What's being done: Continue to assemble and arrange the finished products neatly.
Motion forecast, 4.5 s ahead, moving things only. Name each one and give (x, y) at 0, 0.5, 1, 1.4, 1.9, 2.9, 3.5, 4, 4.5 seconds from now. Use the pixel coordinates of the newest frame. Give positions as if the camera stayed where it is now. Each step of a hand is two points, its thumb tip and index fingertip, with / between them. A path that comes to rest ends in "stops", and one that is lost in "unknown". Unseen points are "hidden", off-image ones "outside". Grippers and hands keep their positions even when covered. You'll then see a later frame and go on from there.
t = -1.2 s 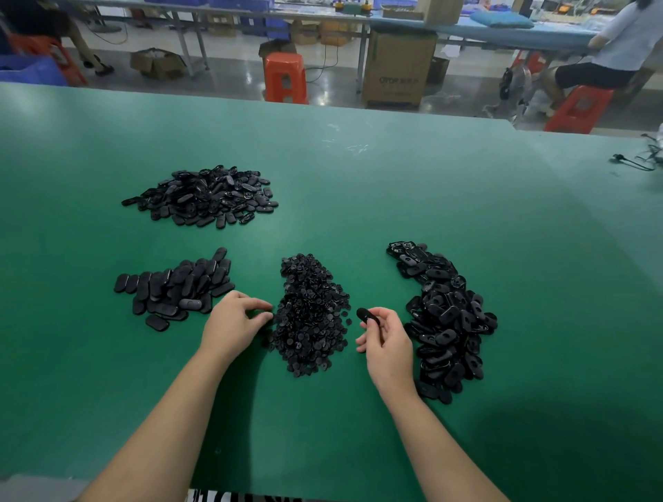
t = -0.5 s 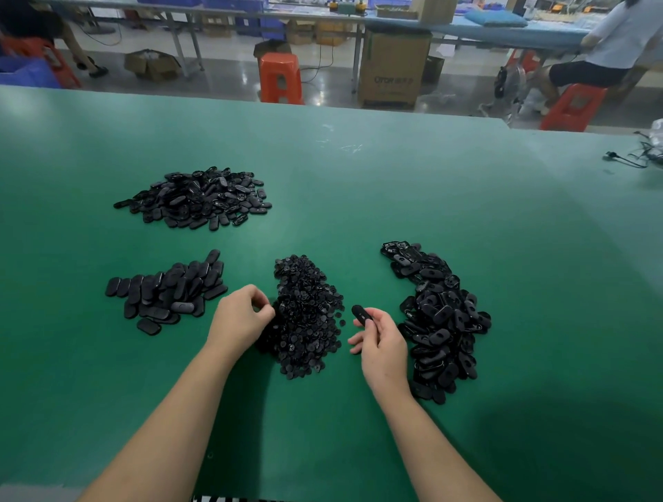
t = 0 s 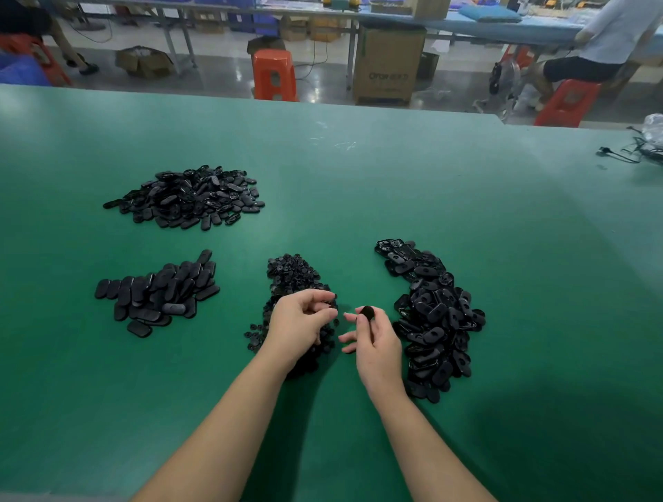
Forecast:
black oval plastic shell: (368, 314) (354, 316) (356, 316) (357, 316) (354, 318) (356, 319) (358, 318) (226, 296) (138, 287)
small black round button: (334, 299) (344, 312) hidden hidden hidden hidden hidden hidden hidden
left hand: (332, 311)/(334, 300) (342, 315)/(344, 313) (343, 316)/(349, 317) (344, 314)/(348, 317) (348, 316)/(341, 310) (347, 318)/(346, 322) (349, 319)/(356, 308) (231, 304)/(220, 297) (148, 280)/(137, 283)

